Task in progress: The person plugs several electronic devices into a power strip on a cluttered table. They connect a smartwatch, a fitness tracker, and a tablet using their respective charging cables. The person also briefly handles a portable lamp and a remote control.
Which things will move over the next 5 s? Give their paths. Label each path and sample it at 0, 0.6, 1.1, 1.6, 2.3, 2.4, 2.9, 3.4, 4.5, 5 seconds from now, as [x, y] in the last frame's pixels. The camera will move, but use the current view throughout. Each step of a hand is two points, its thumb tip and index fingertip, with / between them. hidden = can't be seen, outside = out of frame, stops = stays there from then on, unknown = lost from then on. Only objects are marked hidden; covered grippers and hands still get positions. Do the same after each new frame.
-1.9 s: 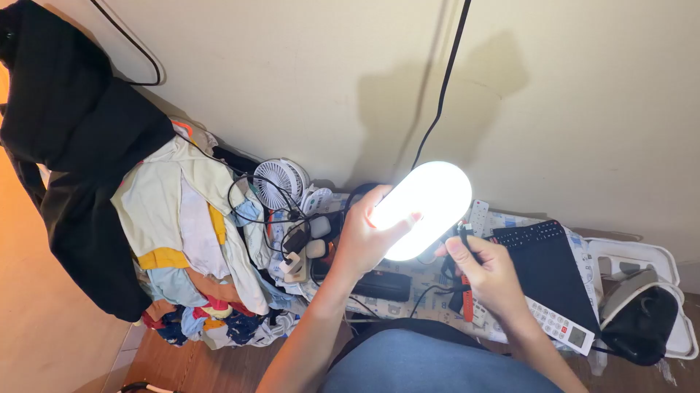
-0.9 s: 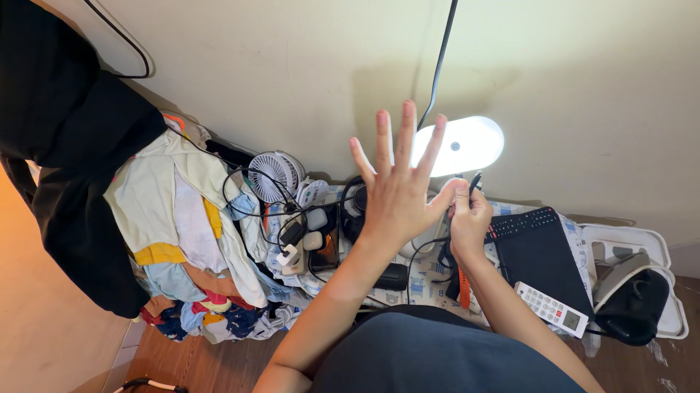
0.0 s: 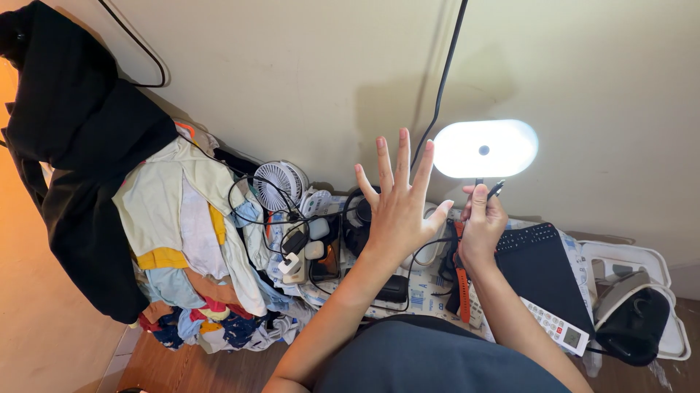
white oval portable lamp: [485, 150] [405, 216] [393, 241] [322, 207] [347, 235] [339, 230] [338, 239] [332, 236] [332, 230] [332, 230]
black USB-C charging cable: [451, 239] [447, 268] [428, 253] [453, 272] [477, 285] [475, 288] [454, 287] [445, 273] [540, 363] [527, 304]
black square smartwatch: hidden hidden hidden [444, 250] [444, 250] [444, 250] [444, 250] [444, 250] [444, 250] [450, 237]
left hand: [448, 209]/[429, 143] [402, 215]/[403, 206] [384, 232]/[388, 227] [311, 200]/[317, 199] [346, 239]/[333, 234] [341, 239]/[325, 231] [336, 247]/[324, 237] [332, 248]/[314, 230] [438, 291]/[436, 269] [452, 262]/[436, 241]
right hand: [482, 188]/[464, 192] [437, 237]/[427, 247] [415, 257]/[411, 270] [442, 261]/[438, 275] [502, 236]/[486, 242] [501, 240]/[486, 246] [487, 250]/[476, 255] [479, 252]/[471, 258] [552, 305]/[555, 317] [511, 298]/[523, 295]

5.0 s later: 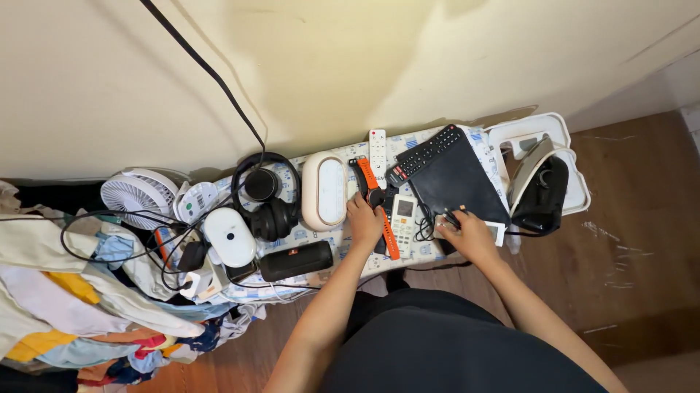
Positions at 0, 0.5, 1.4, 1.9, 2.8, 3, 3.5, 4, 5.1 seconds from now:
black USB-C charging cable: [451, 235] [444, 245] [452, 240] [426, 244] [453, 225] [453, 223] [429, 244] stops
black square smartwatch: [362, 191] [374, 205] [350, 254] [391, 240] [326, 231] [306, 253] [373, 265] [306, 285] [316, 268]
thin black watch charging cable: [425, 227] [425, 227] [442, 229] [408, 217] [337, 233] [317, 237] [348, 226] [323, 238] [372, 224]
left hand: [379, 208]/[357, 193] [373, 210]/[368, 205] [349, 247]/[350, 244] [397, 238]/[394, 214] [300, 218]/[320, 223] [290, 247]/[306, 255] [392, 270]/[390, 266] [343, 282]/[344, 267] [339, 272]/[347, 260]
right hand: [439, 227]/[450, 218] [423, 213]/[433, 206] [453, 186]/[453, 189] [438, 193]/[436, 200] [472, 184]/[508, 156] [478, 187]/[508, 159] [377, 220]/[365, 229] [356, 223]/[354, 210] [386, 212]/[386, 203]

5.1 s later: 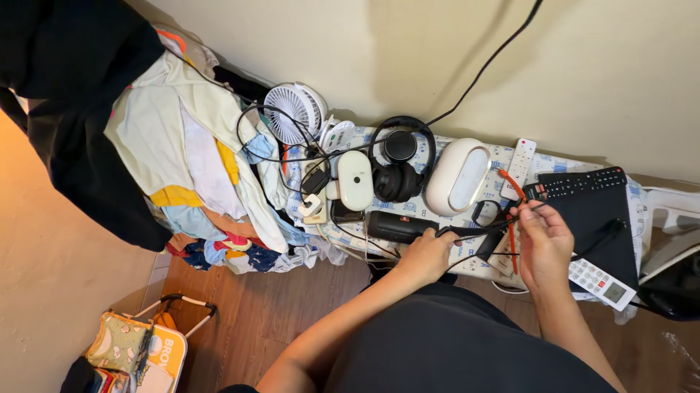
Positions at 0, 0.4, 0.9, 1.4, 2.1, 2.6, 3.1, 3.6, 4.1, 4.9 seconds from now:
black square smartwatch: [457, 231] [471, 227] [411, 187] [494, 198] [464, 184] [501, 205] [515, 274] [381, 241] [314, 240] [302, 208]
thin black watch charging cable: [509, 218] [550, 229] [625, 214] [546, 194] [529, 231] [539, 244] [611, 239] [452, 241] [331, 213] [326, 198]
left hand: [450, 248]/[459, 241] [456, 243]/[471, 236] [421, 201]/[432, 189] [507, 212]/[515, 206] [489, 208]/[492, 191] [541, 253]/[538, 238] [548, 280]/[547, 266] [397, 236]/[403, 231] [312, 235]/[325, 246] [321, 195]/[314, 213]
right hand: [527, 213]/[531, 205] [583, 210]/[577, 211] [625, 213]/[621, 208] [496, 253]/[531, 212] [553, 246]/[571, 241] [543, 256]/[561, 248] [579, 234]/[602, 222] [482, 192]/[466, 176] [337, 195]/[334, 183] [319, 196]/[319, 188]

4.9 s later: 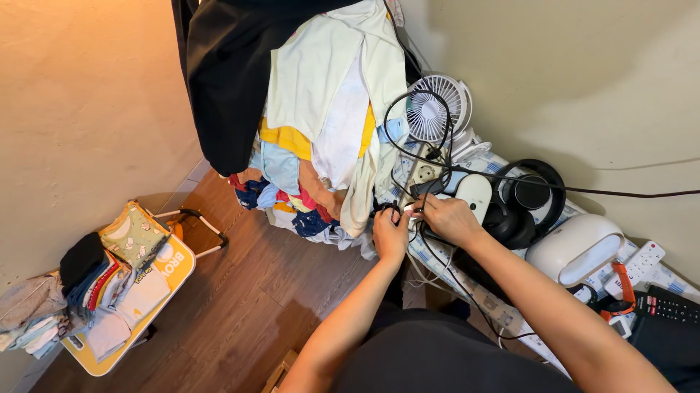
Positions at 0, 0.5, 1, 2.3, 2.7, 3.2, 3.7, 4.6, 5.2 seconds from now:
black square smartwatch: [385, 213] [383, 211] [383, 213] [378, 211] [378, 211] [380, 212] [382, 214] [518, 238] outside
thin black watch charging cable: [418, 218] [438, 196] [476, 206] [425, 243] [422, 242] [418, 236] [412, 235] [532, 275] outside
left hand: [410, 211]/[394, 224] [408, 213]/[391, 224] [405, 222]/[391, 227] [408, 222]/[389, 228] [407, 221]/[389, 225] [411, 222]/[389, 230] [407, 223]/[390, 229] [519, 263]/[518, 264] outside
right hand: [416, 215]/[421, 208] [475, 217]/[485, 213] [529, 233]/[540, 225] [416, 216]/[417, 213] [412, 216]/[414, 211] [425, 213]/[423, 209] [412, 217]/[417, 218] [533, 284]/[537, 273] outside

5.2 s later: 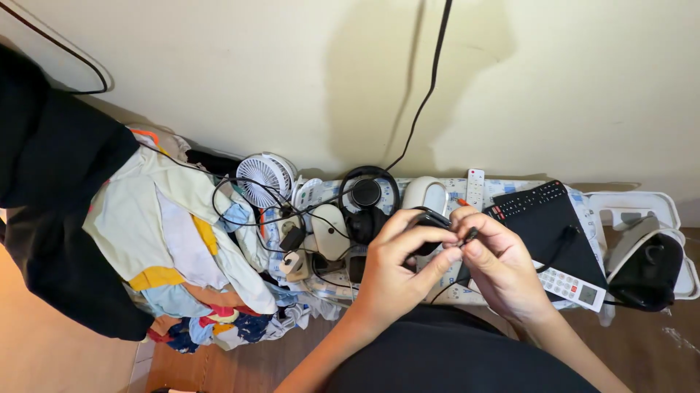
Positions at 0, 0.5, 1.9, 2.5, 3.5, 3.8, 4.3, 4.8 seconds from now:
black square smartwatch: [431, 226] [347, 249] [392, 262] [410, 265] [438, 223] [416, 229] [424, 228] [427, 232]
thin black watch charging cable: [462, 242] [474, 279] [433, 252] [432, 276] [421, 252] [447, 237] [438, 246] [427, 258]
left hand: [452, 253]/[444, 235] [311, 223]/[349, 203] [379, 230]/[385, 238] [389, 226]/[406, 246] [421, 230]/[420, 191] [396, 215]/[419, 195] [406, 218]/[429, 200] [407, 222]/[422, 194]
right hand: [470, 243]/[463, 236] [521, 250]/[514, 247] [443, 256]/[440, 252] [439, 279]/[434, 267] [451, 241]/[448, 227] [468, 242]/[465, 222] [437, 258]/[442, 241] [440, 261]/[446, 248]

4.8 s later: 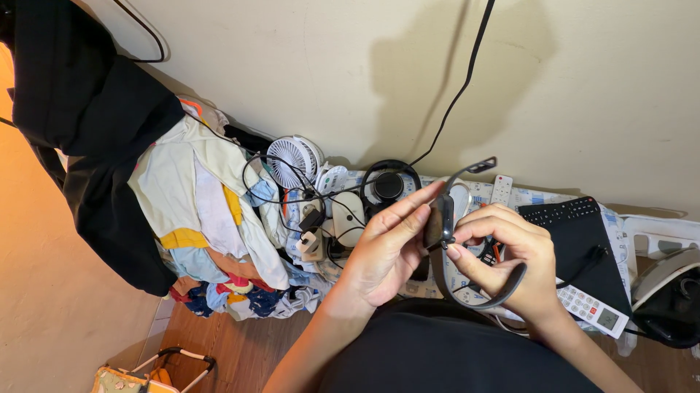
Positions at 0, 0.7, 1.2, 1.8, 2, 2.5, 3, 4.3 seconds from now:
black square smartwatch: [441, 222] [452, 209] [461, 207] [467, 214] [468, 214] stops
thin black watch charging cable: [437, 247] [429, 234] [436, 229] [437, 233] stops
left hand: [422, 209]/[441, 185] [430, 203]/[407, 161] [443, 199]/[439, 173] [443, 200]/[450, 181] stops
right hand: [450, 251]/[458, 239] [444, 238]/[473, 200] [447, 234]/[488, 199] [450, 234]/[492, 209] stops

